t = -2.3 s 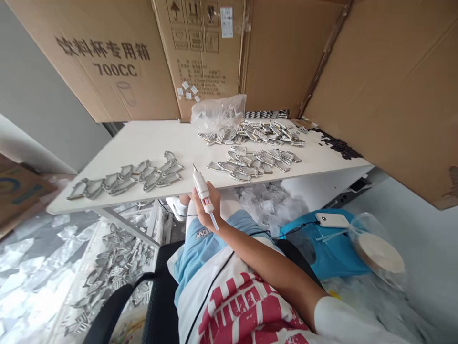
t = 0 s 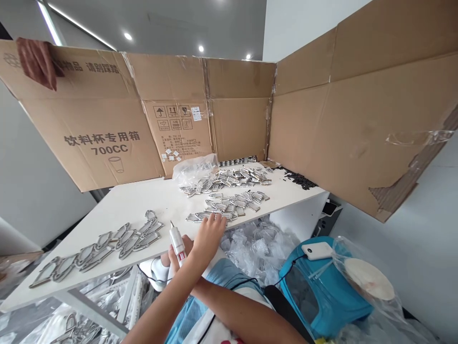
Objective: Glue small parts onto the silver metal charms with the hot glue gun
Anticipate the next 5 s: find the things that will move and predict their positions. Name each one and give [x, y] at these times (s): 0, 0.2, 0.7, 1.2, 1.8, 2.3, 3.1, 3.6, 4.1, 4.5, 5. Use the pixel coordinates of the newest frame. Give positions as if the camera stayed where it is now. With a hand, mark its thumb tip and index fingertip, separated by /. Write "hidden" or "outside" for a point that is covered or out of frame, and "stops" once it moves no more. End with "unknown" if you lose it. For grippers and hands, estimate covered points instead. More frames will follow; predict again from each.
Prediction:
white hot glue gun: [179, 245] [179, 244] [180, 251] [183, 251] [170, 259] [171, 261] [172, 256] [171, 259] [171, 259] [170, 259] [173, 256]
silver metal charm: hidden hidden [152, 238] [125, 246] [140, 239] [147, 240] [147, 240] [144, 247] [140, 248] [133, 236] [127, 243]
left hand: [213, 229]/[223, 226] [213, 234]/[225, 230] [154, 244]/[154, 238] [142, 235]/[146, 239] [144, 243]/[141, 237] [148, 248]/[148, 237] [149, 248]/[150, 238] [138, 250]/[151, 241] [140, 247]/[150, 239] [139, 242]/[135, 232] [140, 240]/[135, 239]

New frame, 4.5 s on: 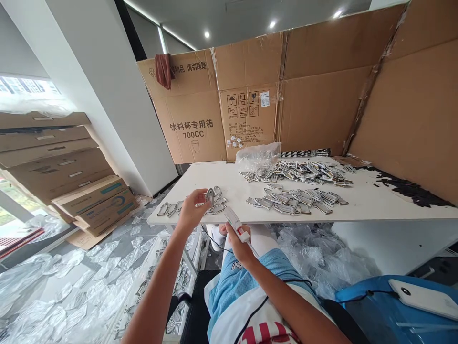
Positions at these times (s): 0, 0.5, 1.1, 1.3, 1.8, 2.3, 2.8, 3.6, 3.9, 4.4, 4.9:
white hot glue gun: [234, 222] [236, 221] [234, 223] [232, 223] [232, 222] [233, 222] [234, 223] [238, 226] [239, 226] [251, 212] [250, 209]
silver metal charm: [210, 196] [206, 199] [212, 204] [213, 205] [213, 206] [215, 206] [215, 207] [219, 211] [217, 211] [223, 215] [225, 216]
left hand: [214, 201]/[210, 193] [215, 200]/[210, 198] [216, 205]/[216, 203] [217, 206]/[217, 203] [218, 207]/[218, 204] [219, 208]/[219, 206] [220, 209]/[219, 206] [217, 216]/[220, 211] [215, 215]/[219, 210] [219, 218]/[223, 213] [223, 218]/[228, 213]
right hand: [226, 220]/[225, 236] [229, 220]/[225, 230] [226, 221]/[223, 232] [225, 222]/[222, 233] [225, 222]/[223, 233] [227, 222]/[232, 240] [227, 222]/[234, 241] unknown

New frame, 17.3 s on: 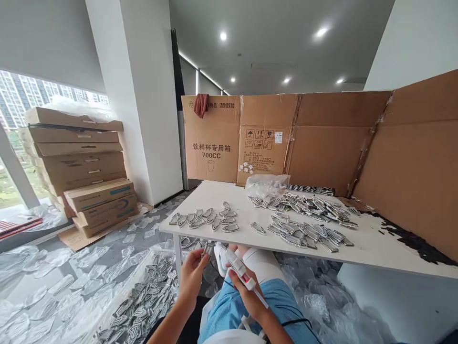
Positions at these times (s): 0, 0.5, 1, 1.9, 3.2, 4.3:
white hot glue gun: [238, 267] [235, 208] [232, 220] [233, 222] [226, 228] [229, 230]
silver metal charm: [208, 249] [197, 208] [198, 218] [203, 209] [210, 212] [214, 211]
left hand: [210, 250]/[207, 249] [199, 212]/[196, 209] [200, 219]/[198, 216] [204, 209]/[201, 204] [210, 215]/[210, 212] [217, 216]/[212, 213]
right hand: [230, 268]/[227, 270] [225, 208]/[220, 215] [222, 219]/[218, 226] [223, 222]/[219, 234] [217, 226]/[215, 238] [220, 231]/[227, 246]

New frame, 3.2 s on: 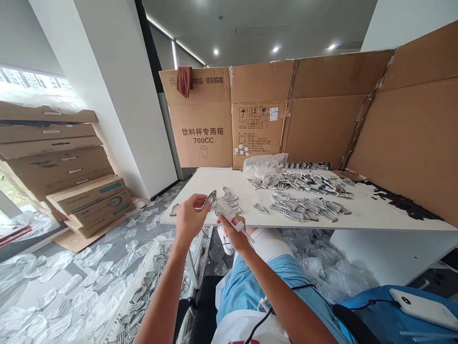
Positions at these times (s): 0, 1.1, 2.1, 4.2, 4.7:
right hand: [219, 213]/[219, 225] [223, 217]/[231, 230] unknown

